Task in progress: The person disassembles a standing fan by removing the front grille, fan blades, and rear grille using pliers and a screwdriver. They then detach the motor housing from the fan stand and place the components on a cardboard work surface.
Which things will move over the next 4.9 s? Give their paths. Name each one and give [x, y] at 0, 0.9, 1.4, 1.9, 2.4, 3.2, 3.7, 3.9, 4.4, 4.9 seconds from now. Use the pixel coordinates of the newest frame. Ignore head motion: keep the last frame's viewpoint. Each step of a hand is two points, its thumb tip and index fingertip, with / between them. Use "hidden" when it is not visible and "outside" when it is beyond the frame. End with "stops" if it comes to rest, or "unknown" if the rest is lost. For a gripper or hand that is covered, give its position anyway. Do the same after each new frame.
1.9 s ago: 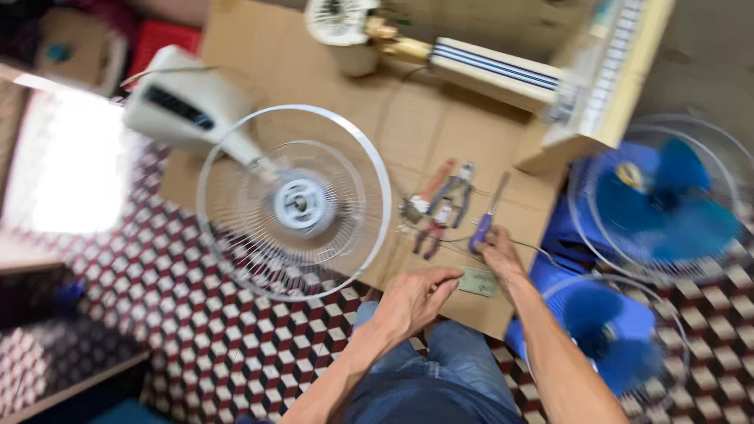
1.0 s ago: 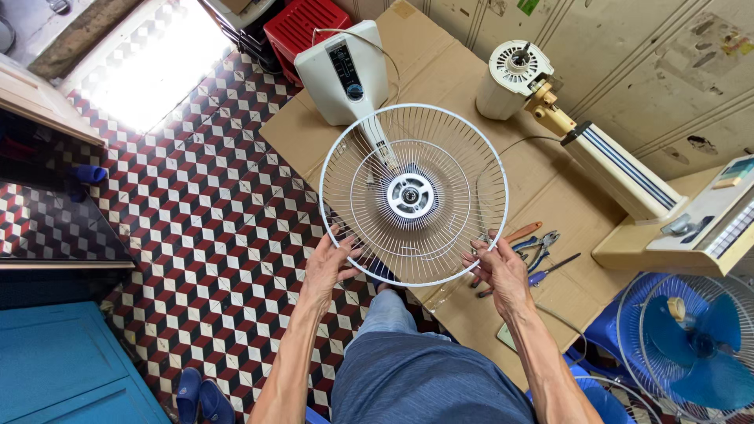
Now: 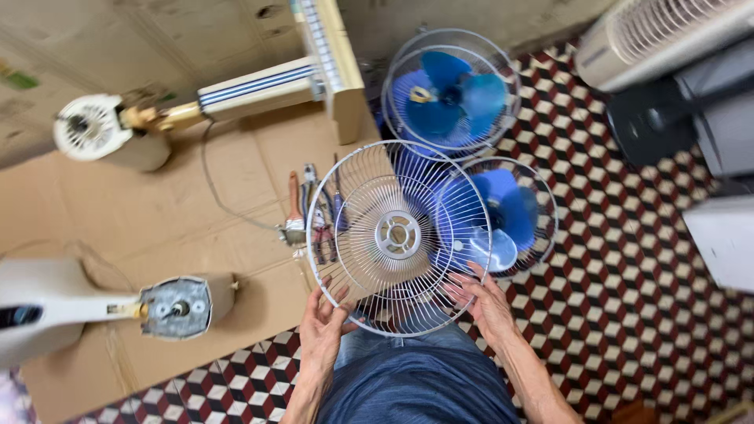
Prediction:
white wire rear fan grille: [398, 236] [524, 202] [525, 199] [465, 215] stops
white fan stand with exposed motor: [73, 309] [73, 309] [73, 309] [73, 309] [73, 309] [69, 310] [31, 243] [30, 241] [30, 237] [23, 245]
left hand: [343, 305]/[328, 278] [428, 287]/[409, 260] [412, 292]/[393, 274] [381, 299]/[384, 291] [140, 363]/[163, 353] [120, 288]/[148, 290] [78, 216]/[115, 221] [76, 216]/[109, 221] [74, 214]/[106, 221] [87, 254]/[104, 250]
right hand: [466, 286]/[469, 263] [519, 274]/[535, 265] [507, 266]/[508, 265] [499, 262]/[507, 261] [281, 290]/[287, 272] [219, 266]/[216, 281] [182, 182]/[177, 200] [181, 174]/[176, 194] [169, 171]/[174, 193] [283, 294]/[299, 299]

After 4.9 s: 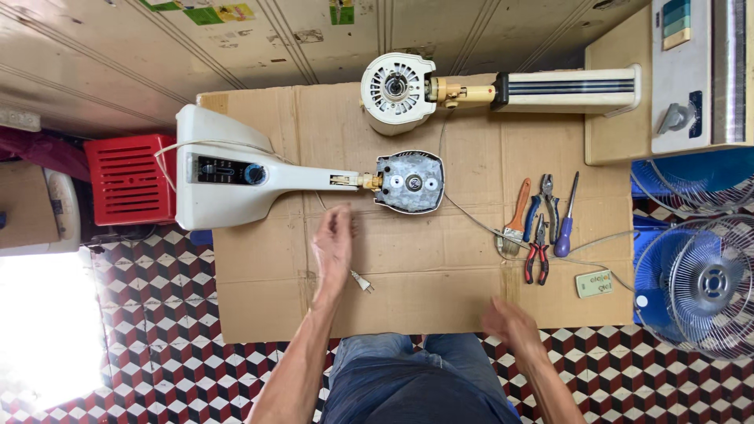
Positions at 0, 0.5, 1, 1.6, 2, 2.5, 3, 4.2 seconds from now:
orange-handled paintbrush: [516, 219] [516, 219] [516, 219] [516, 219] [516, 219] [520, 209] [468, 227] [394, 254]
left hand: [347, 206]/[350, 203] [380, 190]/[379, 186] [380, 186]/[379, 184] [410, 230]/[401, 157] [386, 229]/[378, 203] [419, 304]/[400, 281] [405, 207]/[380, 198] [410, 255]/[391, 230]
right hand: [498, 300]/[491, 303] [495, 330]/[490, 335] [503, 333]/[501, 337] [500, 337]/[494, 335] [531, 288]/[530, 281] [516, 193]/[522, 200] [467, 236]/[458, 222] [399, 257]/[398, 249]

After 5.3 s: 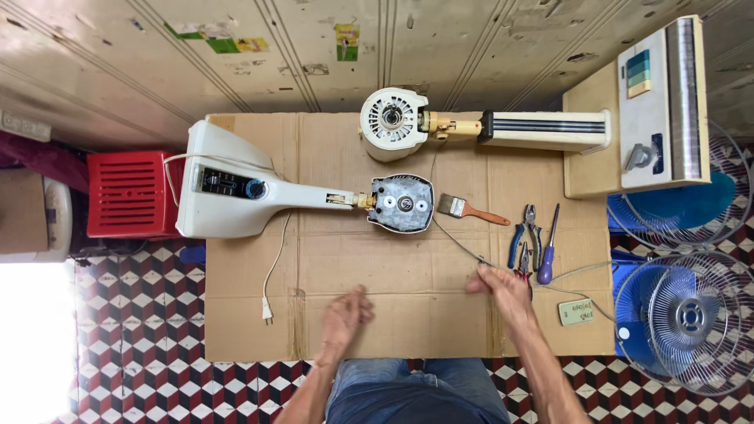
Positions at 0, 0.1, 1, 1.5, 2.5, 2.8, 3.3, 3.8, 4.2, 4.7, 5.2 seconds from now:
white fan stand with exposed motor: [298, 196] [298, 196] [298, 196] [298, 196] [288, 200] [287, 201] [283, 199] [282, 197] [275, 193] [282, 191] [282, 191]
left hand: [358, 290]/[369, 302] [387, 300]/[396, 295] [532, 417]/outside outside [304, 196]/[310, 204] [328, 190]/[330, 196] [342, 210]/[342, 214] [334, 226]/[342, 228] [286, 231]/[299, 225] [298, 268]/[313, 259] [299, 246]/[298, 239]
right hand: [482, 269]/[474, 280] [489, 282]/[475, 301] [572, 402]/[525, 415] [547, 409]/[508, 420] [459, 213]/[457, 207] [435, 181]/[424, 185] [438, 239]/[421, 234] [412, 279]/[392, 269] [433, 301]/[430, 287] outside/[543, 411] [479, 379]/[480, 349]

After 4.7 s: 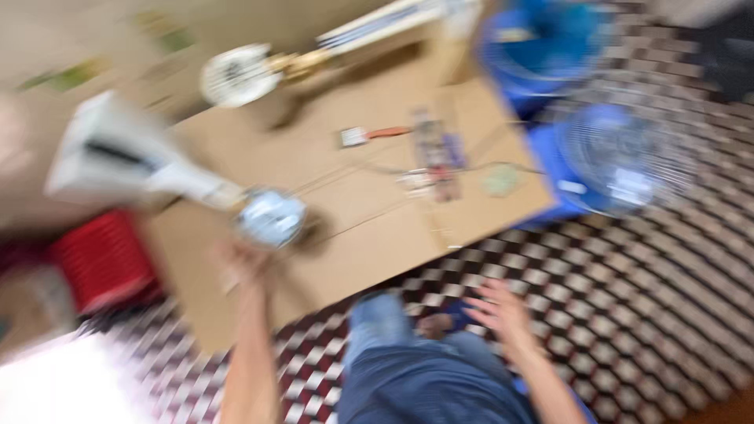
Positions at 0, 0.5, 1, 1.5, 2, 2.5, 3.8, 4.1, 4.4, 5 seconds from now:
white fan stand with exposed motor: [183, 177] [183, 177] [183, 177] [182, 178] [202, 184] [197, 183] [201, 184] [204, 182] [196, 177] [196, 178]
left hand: [220, 236]/[240, 231] [218, 220]/[227, 223] [232, 195]/[240, 194] [228, 195]/[237, 195] [249, 200]/[253, 201] [239, 211]/[247, 210] [257, 214]/[245, 218] [267, 202]/[230, 212] [264, 230]/[266, 185] [265, 239]/[272, 215]
right hand: [496, 284]/[486, 281] [398, 263]/[402, 245] [277, 257]/[299, 203] [268, 253]/[271, 188] [289, 249]/[294, 189] [290, 258]/[298, 189] [281, 226]/[296, 188] [283, 241]/[302, 192] [285, 253]/[300, 195] [288, 250]/[304, 193]

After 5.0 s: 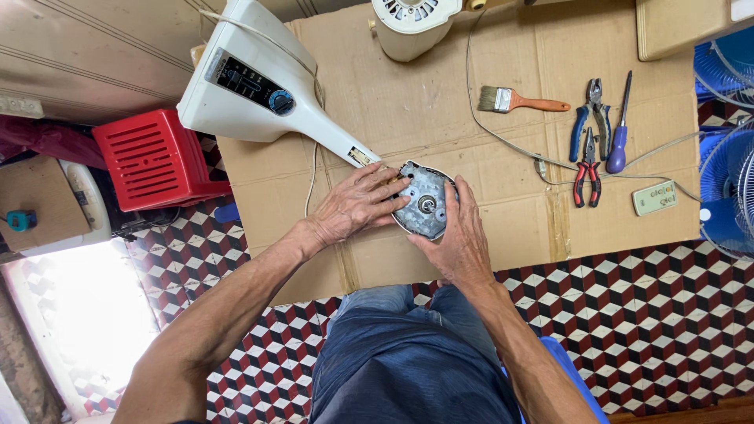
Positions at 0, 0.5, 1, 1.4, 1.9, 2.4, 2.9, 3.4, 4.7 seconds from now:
white wire rear fan grille: [733, 191] [733, 191] [733, 191] [733, 191] [733, 191] [733, 191] [733, 191] [733, 191] outside
white fan stand with exposed motor: [320, 127] [322, 127] [322, 126] [321, 126] [322, 126] [321, 126] [319, 94] stops
left hand: [392, 224]/[407, 199] [392, 225]/[408, 199] [394, 223]/[408, 199] [391, 224]/[406, 200] [392, 224]/[405, 198] [392, 222]/[407, 196] [393, 226]/[404, 196] [636, 292]/[624, 287] [677, 196]/[662, 187]
right hand: [411, 240]/[450, 182] [412, 241]/[449, 180] [412, 239]/[452, 182] [417, 218]/[458, 170] [422, 212]/[454, 169] [418, 221]/[464, 167] [503, 260]/[548, 228] [680, 329]/[640, 322] outside

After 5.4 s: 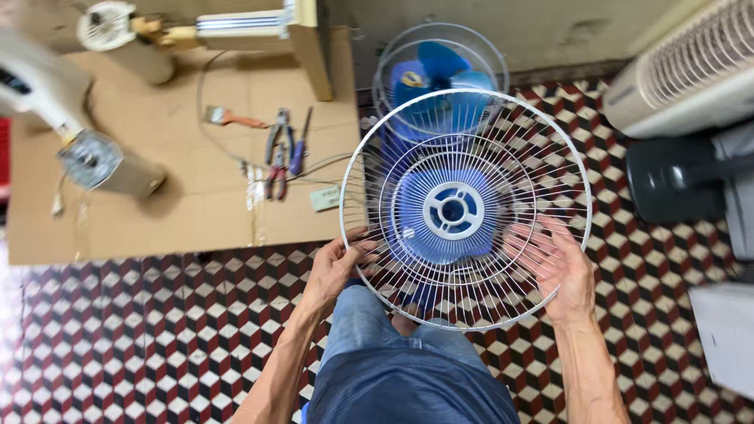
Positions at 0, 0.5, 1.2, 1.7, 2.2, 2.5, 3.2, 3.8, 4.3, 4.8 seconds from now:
white wire rear fan grille: [456, 210] [339, 224] [134, 291] [170, 260] [170, 255] [123, 270] [203, 259] [192, 263] [184, 265] [105, 265]
orange-handled paintbrush: [234, 119] [234, 119] [234, 119] [234, 119] [234, 119] [234, 119] [257, 115] [147, 279] [142, 271] [240, 129]
left hand: [359, 247]/[367, 229] [328, 350]/[316, 301] [93, 338]/[113, 319] [113, 330]/[123, 317] [90, 335]/[110, 314] [93, 352]/[108, 336] [174, 326]/[191, 314] [172, 319]/[188, 311] [170, 312]/[186, 301] [111, 312]/[125, 299]
right hand: [559, 236]/[540, 217] [435, 208]/[424, 208] [298, 255]/[307, 250] [264, 213]/[262, 215] [280, 208]/[275, 219] [278, 204]/[288, 213] [282, 125]/[288, 117] [182, 275]/[171, 271] [148, 246]/[155, 250] [256, 139]/[265, 145]

